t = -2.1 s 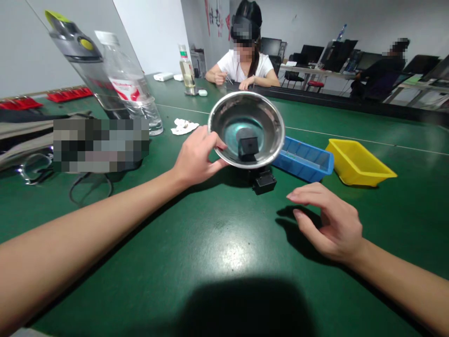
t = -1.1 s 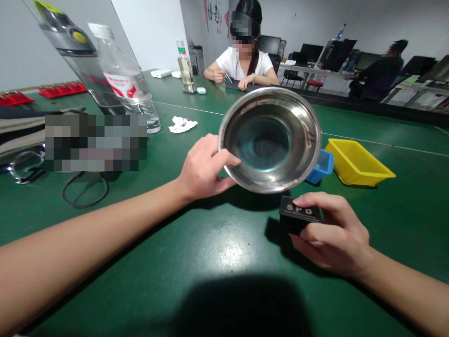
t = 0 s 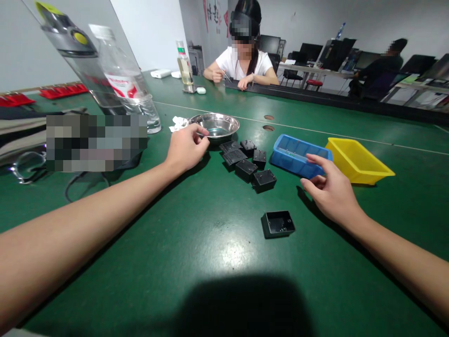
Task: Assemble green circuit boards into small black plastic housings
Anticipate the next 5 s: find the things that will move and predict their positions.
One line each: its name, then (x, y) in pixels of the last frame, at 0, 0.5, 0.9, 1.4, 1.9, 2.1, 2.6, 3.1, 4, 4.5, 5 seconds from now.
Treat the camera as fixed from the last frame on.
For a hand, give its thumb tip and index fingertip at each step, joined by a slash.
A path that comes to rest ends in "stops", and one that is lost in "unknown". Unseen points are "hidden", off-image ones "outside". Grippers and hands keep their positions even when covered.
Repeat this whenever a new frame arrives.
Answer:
blue plastic bin: (300, 157) (310, 147) (301, 160) (301, 158) (304, 153) (299, 157) (303, 156) stops
small green circuit board: hidden (290, 154) (276, 175) (270, 181) (264, 193) (262, 199) (257, 202) (257, 202) hidden hidden (255, 206)
yellow plastic bin: (359, 161) (359, 161) (359, 161) (359, 161) (359, 161) (359, 161) (356, 158) (362, 141) (296, 155) (291, 156) (292, 156)
flat black cover plate: hidden hidden hidden hidden hidden hidden hidden hidden (279, 162) (269, 170) (272, 169)
small silver screws: hidden hidden hidden hidden hidden hidden hidden hidden (307, 164) (293, 164) (280, 165)
left hand: (204, 140)/(207, 137) (232, 162)/(241, 153) (262, 193)/(283, 182) (264, 192)/(275, 190) (264, 200)/(269, 205) (264, 209)/(268, 211) (255, 203)/(264, 202) (256, 204)/(264, 204) (269, 204)/(276, 186) (266, 199)/(266, 186) (263, 192)/(271, 181)
right hand: (302, 178)/(304, 157) (317, 171)/(309, 168) (310, 193)/(295, 192) (308, 189)/(297, 188) (311, 171)/(309, 169) (307, 171)/(307, 158) (339, 158)/(338, 144) (345, 160)/(345, 146) (303, 203)/(283, 195) (301, 205)/(280, 196) (300, 206)/(280, 196)

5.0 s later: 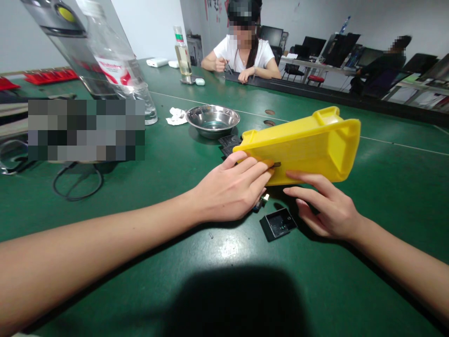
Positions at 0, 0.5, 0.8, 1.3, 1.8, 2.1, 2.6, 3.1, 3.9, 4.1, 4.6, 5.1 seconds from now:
blue plastic bin: (304, 152) (304, 152) (304, 152) (304, 152) (304, 152) (304, 152) (304, 152) (304, 152) (304, 152) (304, 152) (292, 148) (291, 148)
yellow plastic bin: (302, 149) (310, 143) (309, 143) (306, 144) (306, 145) (307, 145) (306, 147) (303, 150) (360, 138) (361, 143) (347, 154) (348, 152)
flat black cover plate: (274, 165) (230, 173) (230, 192) hidden hidden hidden hidden hidden hidden hidden hidden hidden
small silver screws: (282, 161) (269, 161) (269, 162) (269, 163) (269, 165) (270, 165) (266, 168) (262, 171) hidden hidden hidden hidden
left hand: (264, 188)/(272, 177) (229, 163)/(231, 169) (229, 190)/(233, 191) (215, 228)/(227, 214) (225, 221)/(219, 212) (230, 218)/(223, 212) (258, 187)/(257, 190) (253, 177)/(260, 177) (251, 185)/(245, 187) (251, 187)/(246, 188) (252, 192)/(252, 192) (252, 193)/(251, 192)
right hand: (301, 203)/(281, 193) (306, 192)/(296, 181) (306, 192)/(297, 181) (305, 192)/(296, 181) (305, 192)/(297, 182) (305, 192)/(298, 182) (307, 199)/(293, 186) (305, 203)/(292, 192) (330, 162)/(341, 150) (332, 160)/(344, 150) (314, 172)/(318, 153) (323, 165)/(328, 150)

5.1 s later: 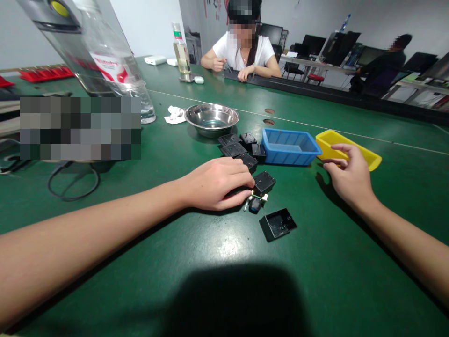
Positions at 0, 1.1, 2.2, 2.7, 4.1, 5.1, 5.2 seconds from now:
black SPD plastic housing: (279, 224) (279, 224) (276, 226) (277, 212) (268, 216) (261, 201) (261, 200)
blue plastic bin: (290, 147) (286, 138) (282, 132) stops
small green circuit board: (255, 201) (255, 201) (257, 187) (264, 193) (265, 189) (281, 189) (281, 189)
left hand: (251, 192)/(251, 192) (252, 194)/(249, 197) (251, 181)/(245, 186) (247, 202)/(256, 193) (256, 222)/(252, 195) (250, 207)/(259, 196) (249, 206)/(258, 194)
right hand: (323, 164)/(328, 149) (295, 163)/(287, 149) (273, 248)/(269, 218) (276, 227)/(267, 203) (287, 210)/(276, 195) (289, 195)/(283, 195) (289, 195)/(284, 195)

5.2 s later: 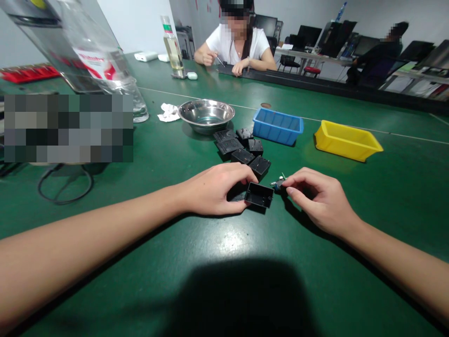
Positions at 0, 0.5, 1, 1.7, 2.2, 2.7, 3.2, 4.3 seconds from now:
black SPD plastic housing: (259, 196) (260, 196) (254, 193) (255, 191) (259, 188) (270, 194) stops
flat black cover plate: (237, 197) (237, 197) (237, 197) (237, 197) (237, 197) (237, 197) (231, 196) (264, 193)
left hand: (248, 201)/(256, 190) (246, 199)/(255, 188) (251, 207)/(253, 184) (252, 201)/(256, 186) (255, 204)/(247, 184) (255, 213)/(249, 201) (234, 203)/(247, 193) (264, 203)/(253, 198)
right hand: (287, 189)/(282, 190) (287, 189)/(283, 185) (287, 189)/(283, 185) (285, 188)/(282, 185) (286, 188)/(282, 184) (287, 188)/(283, 184) (285, 190)/(281, 186) (287, 227)/(264, 209)

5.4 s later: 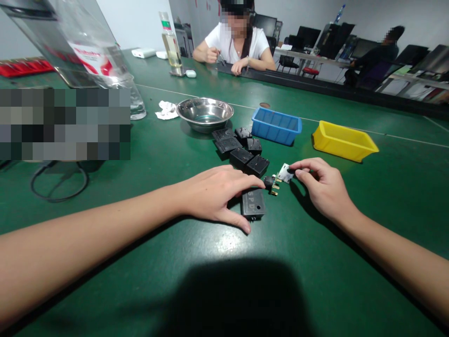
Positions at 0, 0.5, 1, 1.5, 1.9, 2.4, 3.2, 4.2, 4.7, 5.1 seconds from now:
small green circuit board: (273, 184) (276, 188) (286, 181) (283, 183) (280, 186) (293, 172) (295, 171) (289, 165) stops
flat black cover plate: (285, 173) (281, 183) stops
left hand: (251, 236)/(263, 190) (253, 224)/(247, 201) (253, 217)/(251, 199) (253, 215)/(250, 198) (253, 215)/(250, 198) (253, 216)/(250, 198) (254, 215)/(251, 199) (253, 216)/(251, 199) (252, 211)/(250, 194) (251, 212)/(251, 194)
right hand: (297, 170)/(290, 169) (281, 193)/(271, 184) (286, 182)/(285, 177) (285, 186)/(285, 182) (284, 188)/(284, 184) (293, 177)/(296, 175) (292, 173)/(298, 174) (283, 190)/(279, 187) stops

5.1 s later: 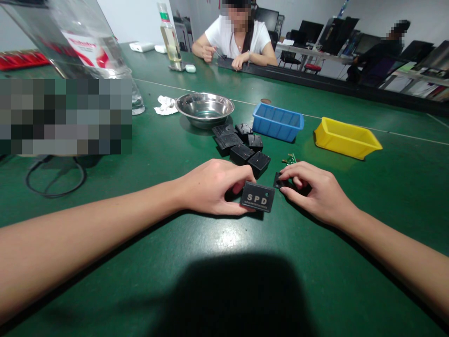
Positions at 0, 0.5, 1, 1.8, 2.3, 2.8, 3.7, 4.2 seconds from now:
flat black cover plate: (281, 180) (281, 184) (285, 191) (282, 189) (279, 190) hidden hidden hidden
left hand: (252, 209)/(251, 191) (251, 210)/(252, 191) (251, 210)/(252, 192) (251, 211)/(252, 193) (251, 211)/(252, 193) (251, 211)/(251, 194) (252, 209)/(243, 191) (254, 210)/(241, 193)
right hand: (283, 188)/(280, 185) (287, 190)/(283, 192) (291, 196)/(288, 203) (284, 194)/(273, 192) (283, 196)/(274, 196) (282, 196)/(272, 196) (281, 202)/(282, 191) (289, 180)/(279, 172)

